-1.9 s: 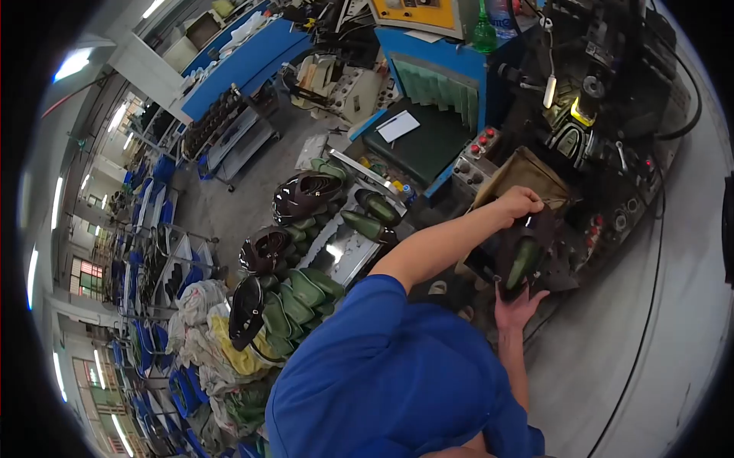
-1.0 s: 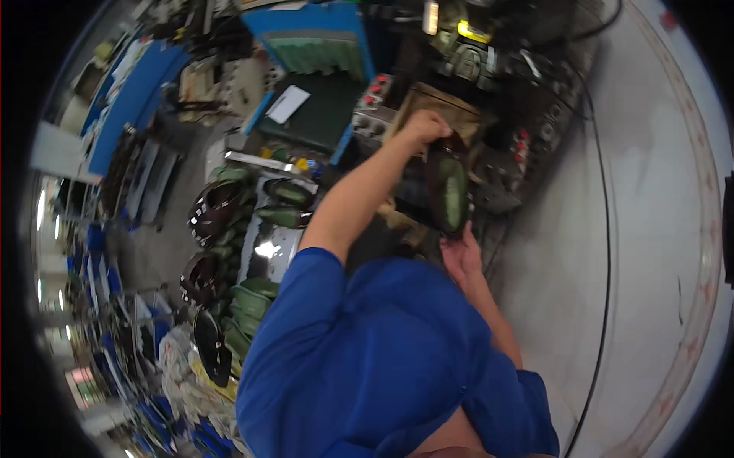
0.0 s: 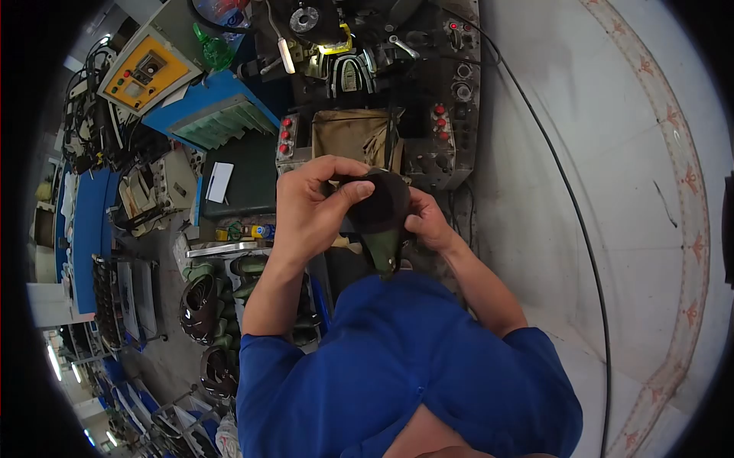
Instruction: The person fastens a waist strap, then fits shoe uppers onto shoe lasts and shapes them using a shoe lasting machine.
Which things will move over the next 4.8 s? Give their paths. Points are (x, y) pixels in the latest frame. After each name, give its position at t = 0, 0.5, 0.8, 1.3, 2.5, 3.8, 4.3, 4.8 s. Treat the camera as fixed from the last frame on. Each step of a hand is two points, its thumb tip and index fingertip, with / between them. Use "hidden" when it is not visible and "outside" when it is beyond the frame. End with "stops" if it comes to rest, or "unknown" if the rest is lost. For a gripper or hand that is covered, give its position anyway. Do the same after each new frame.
green shoe last: (382, 244) (366, 179) (352, 135) (345, 102) (350, 110) stops
brown leather shoe upper: (377, 203) (358, 132) (350, 100) (349, 76) (356, 84) (354, 80) hidden hidden
left hand: (365, 186)/(362, 168) (332, 165)/(343, 163) (334, 122)/(342, 123) (332, 92)/(339, 96) (337, 108)/(338, 112) (327, 232)/(319, 230) (258, 314)/(262, 309) (265, 297)/(265, 296)
right hand: (406, 212)/(386, 193) (379, 139)/(367, 151) (367, 102)/(356, 114) (361, 75)/(352, 83) (374, 106)/(369, 111) (459, 265)/(459, 267) (462, 235)/(459, 237) (416, 277)/(413, 278)

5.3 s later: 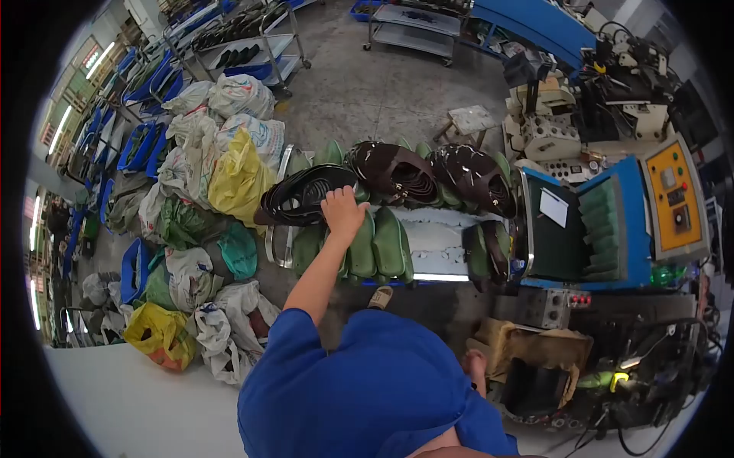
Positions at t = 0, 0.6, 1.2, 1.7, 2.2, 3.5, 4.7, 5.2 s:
green shoe last: (337, 254) (337, 254) (337, 254) hidden hidden (339, 232) (541, 380) (531, 395)
brown leather shoe upper: hidden (304, 182) (266, 192) (298, 186) (302, 233) (262, 273) (568, 374) (562, 396)
left hand: (366, 206)/(351, 193) (328, 185)/(326, 180) (250, 198)/(249, 190) (310, 218)/(312, 205) (265, 248)/(261, 236) (238, 272)/(234, 270) (584, 353)/(586, 348) (584, 384)/(582, 385)
right hand: (468, 353)/(468, 351) (464, 299)/(467, 296) (357, 241)/(352, 224) (313, 230)/(312, 212) (304, 222)/(305, 203) (314, 247)/(323, 253) (526, 397)/(532, 395) (536, 429)/(542, 411)

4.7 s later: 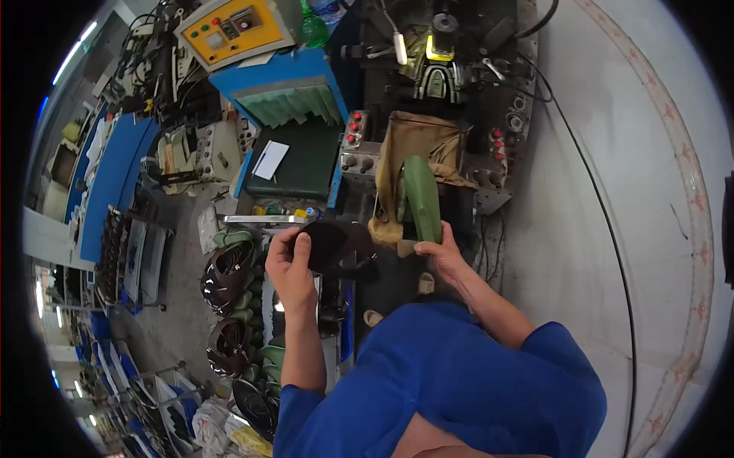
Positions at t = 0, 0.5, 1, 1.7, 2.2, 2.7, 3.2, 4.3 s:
green shoe last: (421, 199) (453, 206) (447, 194) (448, 193) (455, 202) (460, 182) (441, 142) (439, 109)
brown leather shoe upper: (337, 247) (423, 179) (427, 164) (429, 163) (434, 166) (434, 161) (432, 116) (436, 97)
left hand: (302, 235)/(300, 229) (423, 143)/(425, 145) (428, 140)/(425, 142) (430, 141)/(426, 142) (444, 130)/(440, 133) (447, 118)/(440, 99) (421, 117)/(427, 123) (422, 90)/(434, 101)
right hand: (417, 247)/(428, 222) (482, 210)/(456, 204) (461, 230)/(459, 209) (473, 212)/(467, 220) (478, 207)/(466, 206) (464, 158)/(454, 155) (454, 110)/(444, 120) (458, 91)/(443, 97)

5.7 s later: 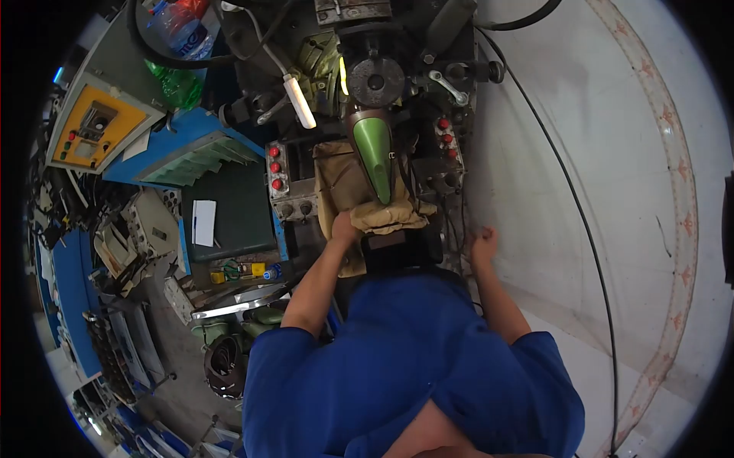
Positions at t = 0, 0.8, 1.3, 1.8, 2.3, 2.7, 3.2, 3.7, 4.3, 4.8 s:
green shoe last: hidden (320, 348) (280, 363) stops
brown leather shoe upper: hidden (317, 385) (302, 365) stops
stack of dark shoe uppers: hidden (313, 456) (313, 456) (313, 456) (308, 457) outside (310, 449) (310, 438) (302, 442) (302, 442)
left hand: (361, 221)/(358, 215) (309, 382)/(310, 377) (306, 359)/(303, 358) (315, 443)/(313, 444) outside outside outside outside outside outside
right hand: (475, 231)/(481, 227) (467, 273)/(470, 277) (454, 277)/(455, 280) (395, 317)/(395, 316) (337, 363)/(335, 356) (306, 411)/(302, 404) (300, 450)/(295, 442) (297, 444)/(294, 435) (329, 426)/(312, 403) (309, 429)/(311, 420)

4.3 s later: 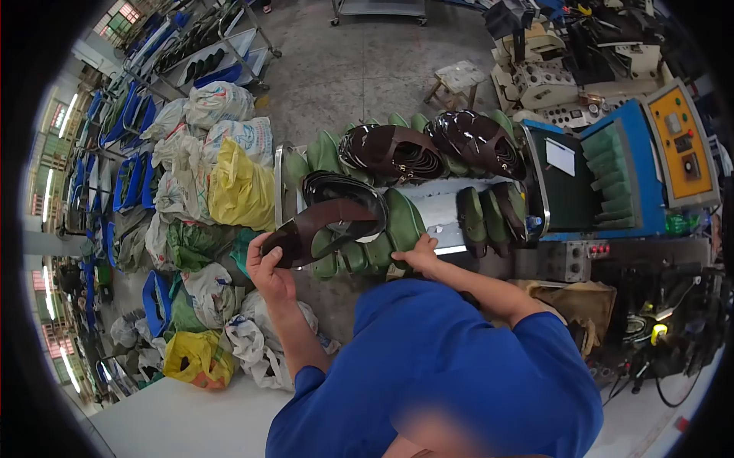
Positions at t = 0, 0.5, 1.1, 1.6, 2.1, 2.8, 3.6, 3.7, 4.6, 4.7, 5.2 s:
green shoe last: (404, 222) (411, 221) (556, 324) (584, 354) (572, 360) (574, 358) (603, 404) (604, 399) (610, 354) (614, 349) (625, 339)
brown leather shoe upper: (321, 229) (371, 216) (575, 320) (612, 393) (604, 372) (606, 363) (629, 415) (629, 411) (638, 353) (640, 348) (644, 339)
left hand: (275, 250)/(268, 235) (288, 230)/(285, 211) (545, 268)/(550, 261) (621, 362)/(623, 359) (606, 347)/(606, 343) (605, 341)/(605, 337) (629, 401)/(634, 399) (629, 396)/(634, 395) (620, 334)/(616, 337) (623, 331)/(619, 334) (631, 321)/(626, 325)
right hand: (394, 255)/(423, 238) (411, 234)/(413, 236) (541, 353)/(546, 342) (571, 376)/(572, 366) (564, 385)/(570, 374) (564, 383)/(564, 377) (602, 407)/(611, 382) (605, 401)/(613, 378) (624, 355)/(620, 351) (627, 351)/(622, 346) (637, 342)/(632, 336)

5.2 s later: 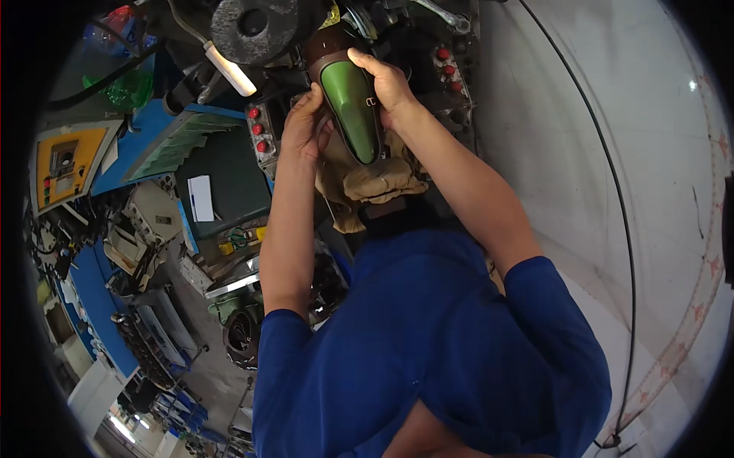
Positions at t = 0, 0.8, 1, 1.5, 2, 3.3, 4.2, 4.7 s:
green shoe last: hidden hidden hidden hidden hidden (285, 337) (289, 358) (289, 358)
stack of dark shoe uppers: hidden hidden hidden hidden hidden (329, 412) (329, 416) (338, 400)
left hand: (315, 85)/(329, 87) (319, 96)/(334, 91) (321, 94)/(333, 89) (376, 152)/(374, 145) (370, 171)/(360, 164) (278, 347)/(275, 348) (333, 413)/(331, 411) (356, 455)/(353, 454)
right hand: (354, 52)/(345, 65) (380, 78)/(371, 86) (376, 76)/(366, 82) (460, 126)/(474, 120) (479, 194)/(477, 192) (460, 252)/(453, 252) (335, 405)/(313, 404) (328, 396)/(320, 390)

